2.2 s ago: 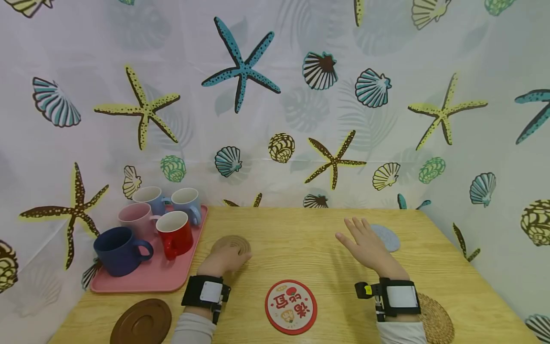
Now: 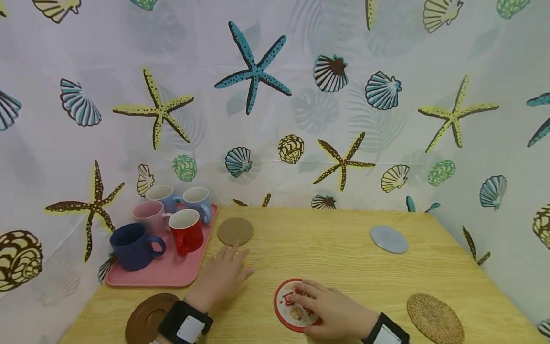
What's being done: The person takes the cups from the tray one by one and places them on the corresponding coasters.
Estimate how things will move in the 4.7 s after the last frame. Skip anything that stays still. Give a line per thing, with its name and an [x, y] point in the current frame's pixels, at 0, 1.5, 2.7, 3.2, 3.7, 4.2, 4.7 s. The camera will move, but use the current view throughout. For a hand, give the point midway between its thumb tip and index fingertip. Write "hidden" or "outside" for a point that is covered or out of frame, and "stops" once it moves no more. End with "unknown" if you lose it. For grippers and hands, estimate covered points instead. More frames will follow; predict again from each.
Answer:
red and white printed coaster: [298, 305] [280, 251] [279, 235] stops
light blue coaster: [389, 239] [389, 239] [389, 239] [389, 239] [384, 238] [360, 236] [326, 232]
right hand: [295, 306] [280, 256] [289, 234] [351, 229] [367, 244] [344, 237] [312, 236]

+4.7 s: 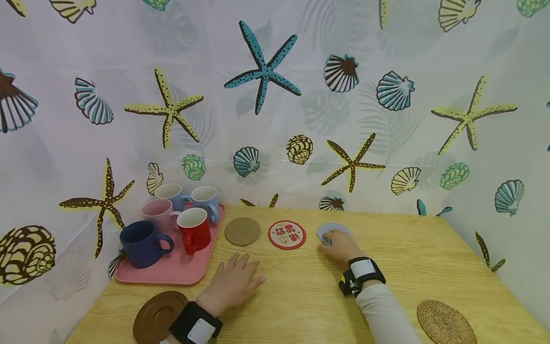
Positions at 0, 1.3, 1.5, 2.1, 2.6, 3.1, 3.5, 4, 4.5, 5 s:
dark brown wooden coaster: [160, 316] [159, 319] [176, 316] [225, 305] [280, 299] [305, 294] [305, 292] [305, 293] [337, 287] [372, 270]
left hand: [264, 266] [186, 304] unknown
right hand: [320, 237] [340, 254] [344, 257] [350, 263] [346, 266] [337, 277] [319, 283] [294, 293] [323, 287] [354, 268]

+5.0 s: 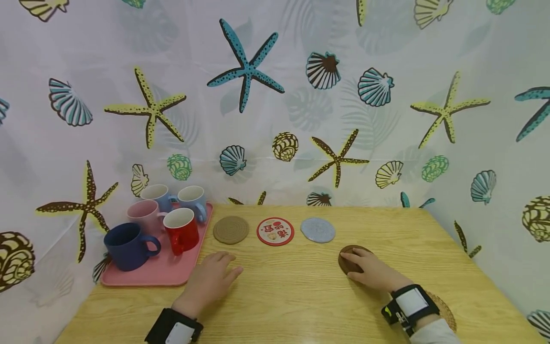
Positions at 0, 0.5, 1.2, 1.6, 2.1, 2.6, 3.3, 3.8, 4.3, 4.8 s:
dark brown wooden coaster: [358, 262] [361, 242] [357, 232] stops
woven straw coaster: [432, 313] [432, 313] [432, 313] [432, 313] [432, 313] [427, 307] [409, 270] [401, 248] [397, 241] [398, 240]
left hand: [243, 259] [243, 260] [242, 259] [244, 259] [245, 260] [246, 261] [246, 262] [246, 262] [244, 261] [221, 258]
right hand: [341, 261] [344, 240] [343, 227] [358, 237] [397, 285] [405, 298] [392, 263] [385, 241] [383, 234] [383, 231]

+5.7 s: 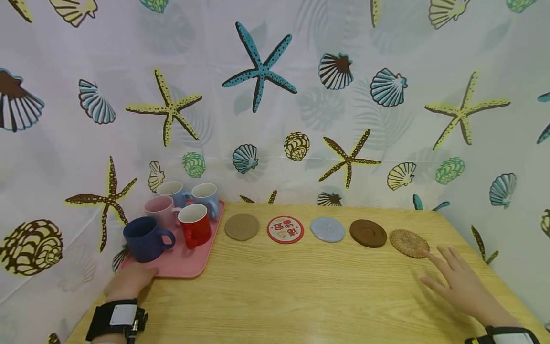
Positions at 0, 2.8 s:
pink tray: [175, 242] [194, 299]
dark blue mug: [143, 239] [153, 278]
red mug: [195, 225] [194, 307]
pink mug: [161, 211] [195, 256]
left hand: [161, 267] [134, 311]

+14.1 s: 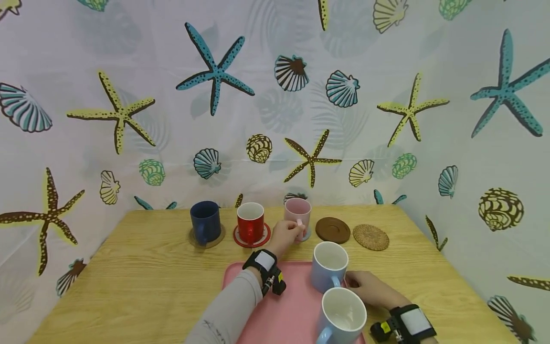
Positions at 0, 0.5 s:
left hand: [304, 226] [292, 227]

